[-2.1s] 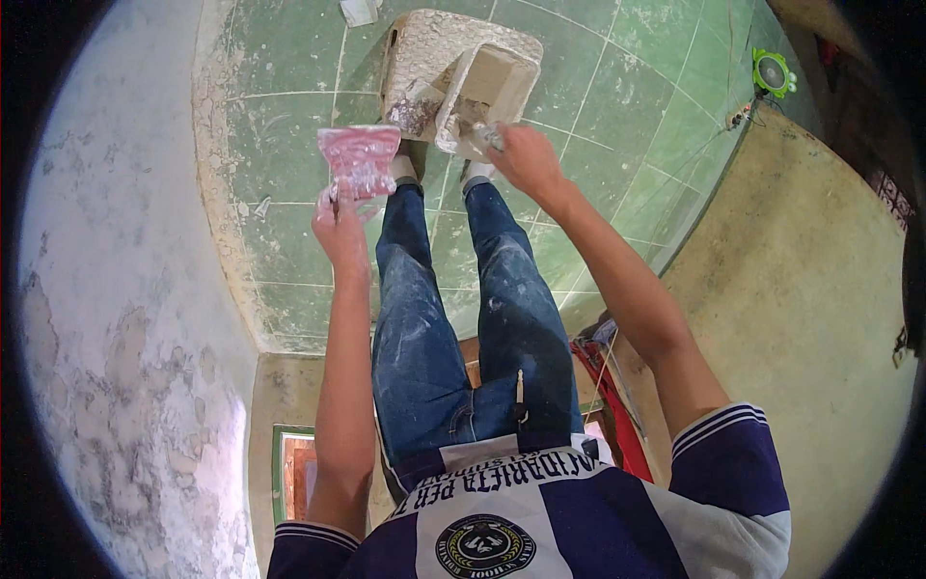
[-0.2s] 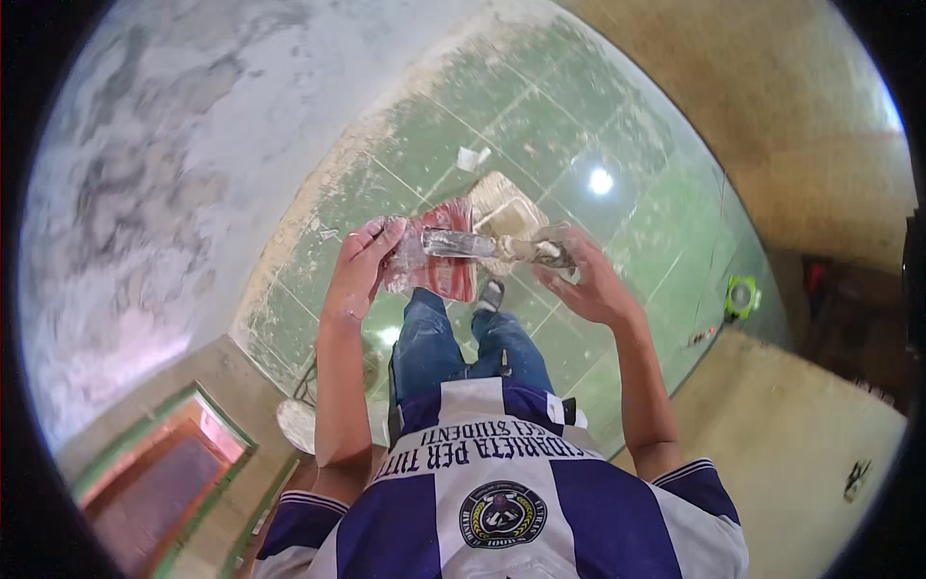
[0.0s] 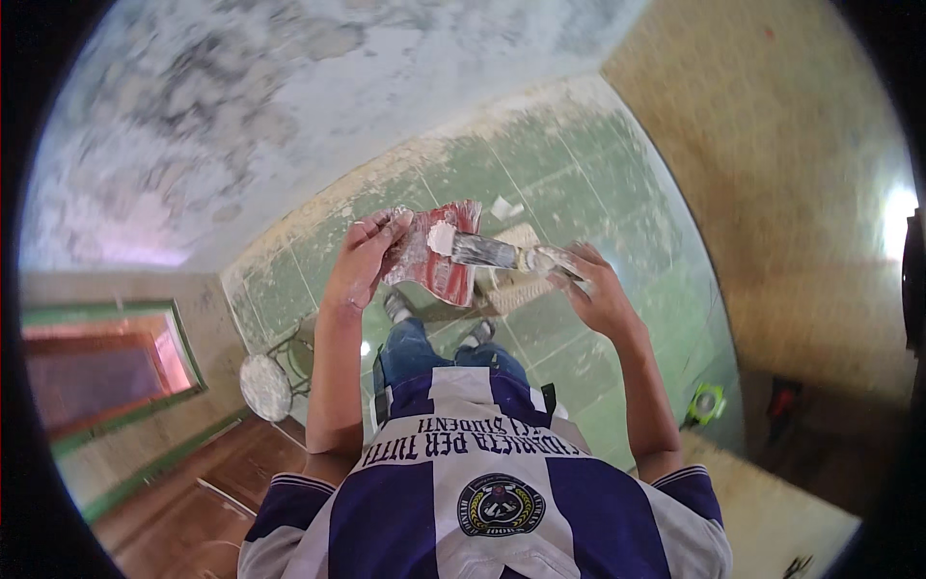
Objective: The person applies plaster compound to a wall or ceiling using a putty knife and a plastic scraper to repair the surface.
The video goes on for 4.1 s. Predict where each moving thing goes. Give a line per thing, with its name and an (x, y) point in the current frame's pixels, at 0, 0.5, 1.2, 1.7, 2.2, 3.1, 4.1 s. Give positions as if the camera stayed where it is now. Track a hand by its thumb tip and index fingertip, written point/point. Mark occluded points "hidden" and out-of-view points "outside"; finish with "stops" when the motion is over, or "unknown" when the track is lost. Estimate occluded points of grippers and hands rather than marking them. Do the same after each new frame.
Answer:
red plastic scraper: (430, 258) (395, 242) (303, 250) (277, 218) (263, 184) (165, 189) (193, 185)
metal putty knife: (518, 258) (486, 226) (352, 232) (320, 199) (292, 142) (206, 188) (237, 122)
left hand: (400, 216)/(409, 221) (352, 226)/(345, 246) (279, 265)/(292, 262) (256, 232)/(265, 229) (232, 196)/(242, 196) (164, 218)/(164, 215) (169, 195)/(175, 192)
right hand: (555, 279)/(549, 254) (511, 237)/(503, 218) (391, 233)/(394, 245) (343, 187)/(359, 201) (311, 129)/(309, 127) (221, 175)/(222, 199) (256, 116)/(254, 106)

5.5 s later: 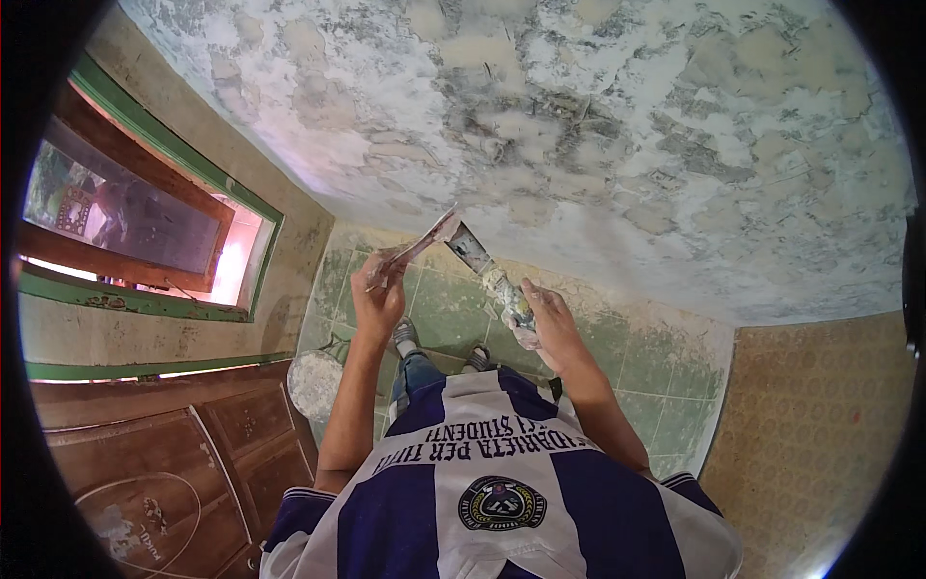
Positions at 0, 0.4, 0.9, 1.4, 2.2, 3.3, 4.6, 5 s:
red plastic scraper: (425, 240) (438, 269) (432, 267) (444, 280) (435, 272) (442, 243) (367, 223) (376, 219)
metal putty knife: (491, 275) (519, 283) (545, 262) (523, 265) (525, 285) (500, 271) (408, 198) (448, 230)
left hand: (397, 260)/(399, 251) (401, 256)/(412, 258) (398, 254)/(407, 256) (415, 250)/(414, 262) (413, 247)/(414, 260) (420, 244)/(420, 244) (348, 180)/(357, 188) (352, 182)/(364, 187)
right hand: (528, 281)/(511, 299) (560, 291)/(549, 295) (567, 286)/(570, 269) (554, 281)/(558, 261) (556, 283)/(537, 287) (524, 292)/(513, 305) (437, 218)/(438, 194) (490, 253)/(475, 218)

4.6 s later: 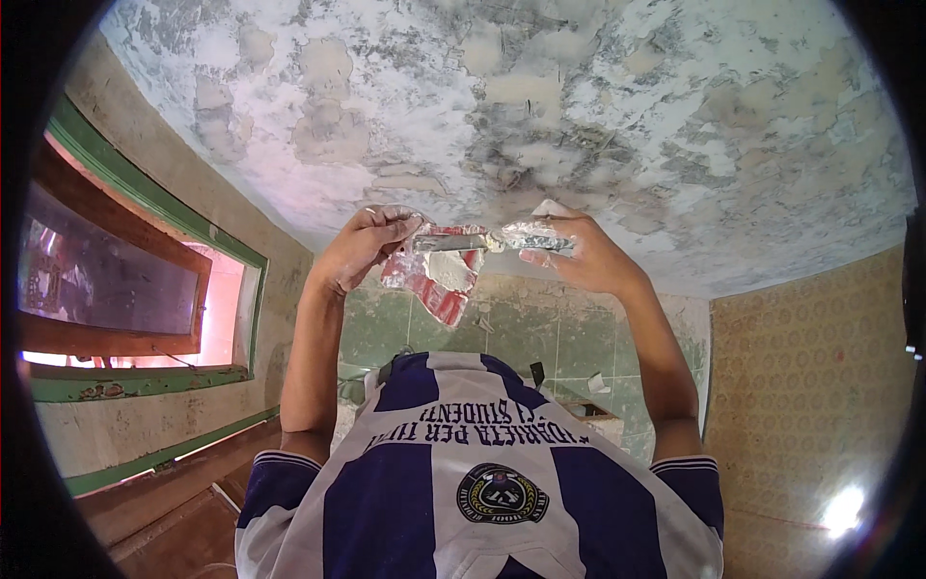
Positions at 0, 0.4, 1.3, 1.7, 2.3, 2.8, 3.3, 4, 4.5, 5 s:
red plastic scraper: (438, 269) (436, 262) (452, 263) (438, 251) (419, 191) (428, 221) (432, 262) (442, 231) (437, 245) (418, 231)
metal putty knife: (492, 242) (524, 268) (518, 248) (526, 249) (505, 260) (499, 259) (520, 254) (511, 257) (523, 254) (544, 255)
left hand: (412, 225)/(421, 232) (406, 226)/(416, 229) (422, 229)/(414, 244) (415, 226)/(429, 231) (383, 203)/(388, 199) (396, 227)/(405, 228) (403, 241)/(414, 240) (408, 235)/(411, 231) (393, 227)/(402, 230) (373, 220)/(379, 219)
right hand: (528, 260)/(521, 237) (566, 284)/(552, 255) (527, 276)/(535, 256) (542, 272)/(533, 266) (540, 277)/(528, 292) (528, 277)/(517, 277) (536, 277)/(544, 254) (544, 279)/(531, 288) (549, 276)/(551, 254) (558, 277)/(560, 258)

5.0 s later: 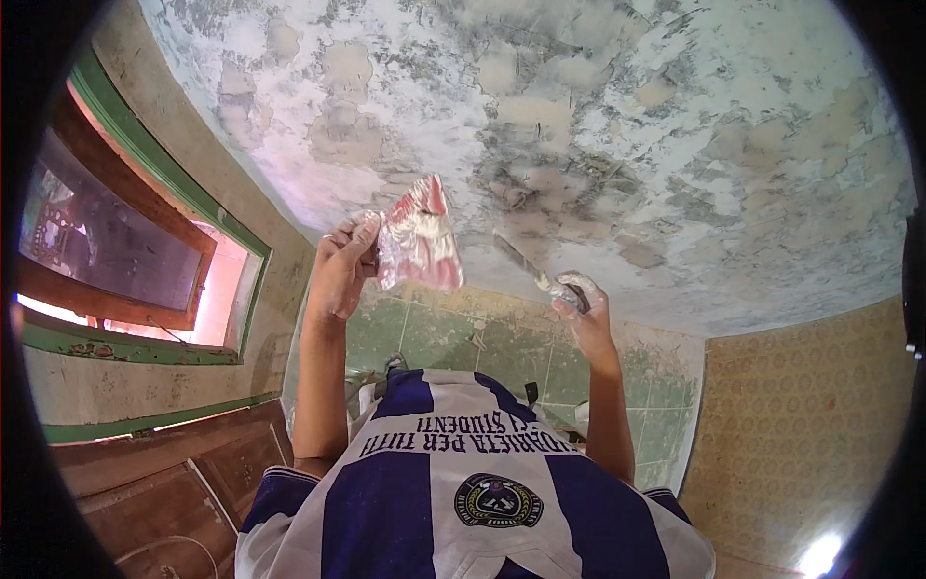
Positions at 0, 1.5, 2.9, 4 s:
metal putty knife: (540, 276) (542, 281) (493, 289) (502, 297)
left hand: (376, 223)/(382, 223) (381, 234)/(385, 229) (382, 249)/(386, 242) (389, 243)/(389, 238)
right hand: (550, 300)/(555, 282) (567, 306)/(558, 295) (526, 303)/(513, 300) (534, 312)/(520, 310)

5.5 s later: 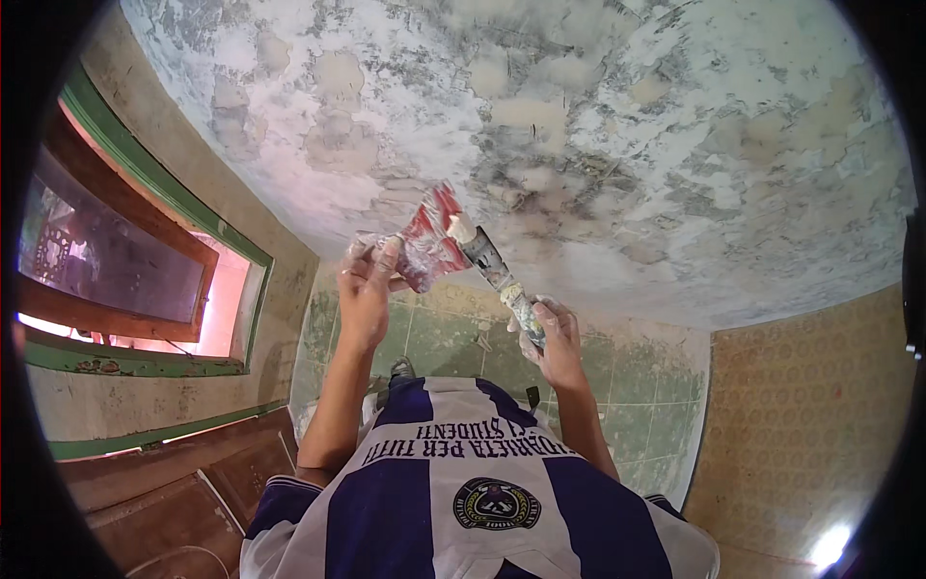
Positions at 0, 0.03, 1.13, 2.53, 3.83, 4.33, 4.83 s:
red plastic scraper: (430, 240) (432, 241) (416, 231) (418, 248) (380, 240) (385, 238) (392, 253)
metal putty knife: (505, 287) (504, 286) (545, 276) (532, 294) (444, 283) (422, 302) (484, 276)
left hand: (387, 242)/(391, 242) (392, 245)/(394, 245) (375, 232)/(383, 233) (375, 242)/(381, 244) (354, 234)/(357, 237) (356, 228)/(360, 229) (366, 239)/(374, 239)
right hand: (538, 304)/(521, 304) (537, 303)/(520, 303) (573, 299)/(566, 287) (556, 315)/(550, 306) (466, 308)/(459, 301) (450, 318)/(439, 317) (500, 313)/(481, 299)

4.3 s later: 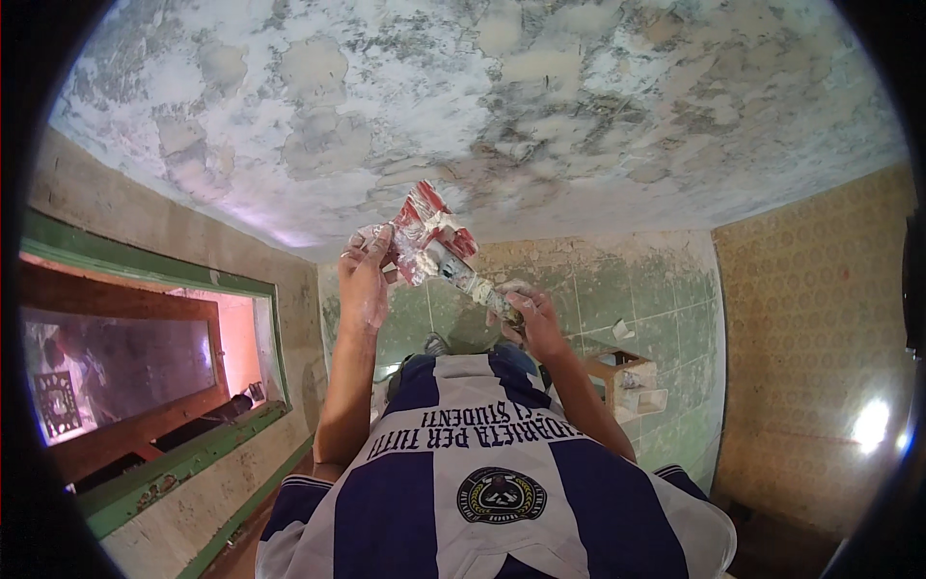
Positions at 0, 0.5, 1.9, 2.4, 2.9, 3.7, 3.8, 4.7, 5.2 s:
red plastic scraper: (422, 232) (425, 243) (387, 264) stops
metal putty knife: (476, 285) (532, 240) (485, 174) (490, 174) (488, 180) (481, 154) (484, 173) (490, 160) (491, 164)
left hand: (387, 231)/(389, 231) (394, 238)/(402, 234) (371, 243)/(372, 244) stops
right hand: (511, 292)/(498, 295) (558, 272)/(535, 264) (483, 190)/(498, 179) (483, 186)/(498, 177) (480, 191)/(496, 182) (477, 176)/(495, 166) (477, 188)/(492, 178) (486, 182)/(503, 172) (484, 183)/(502, 172)

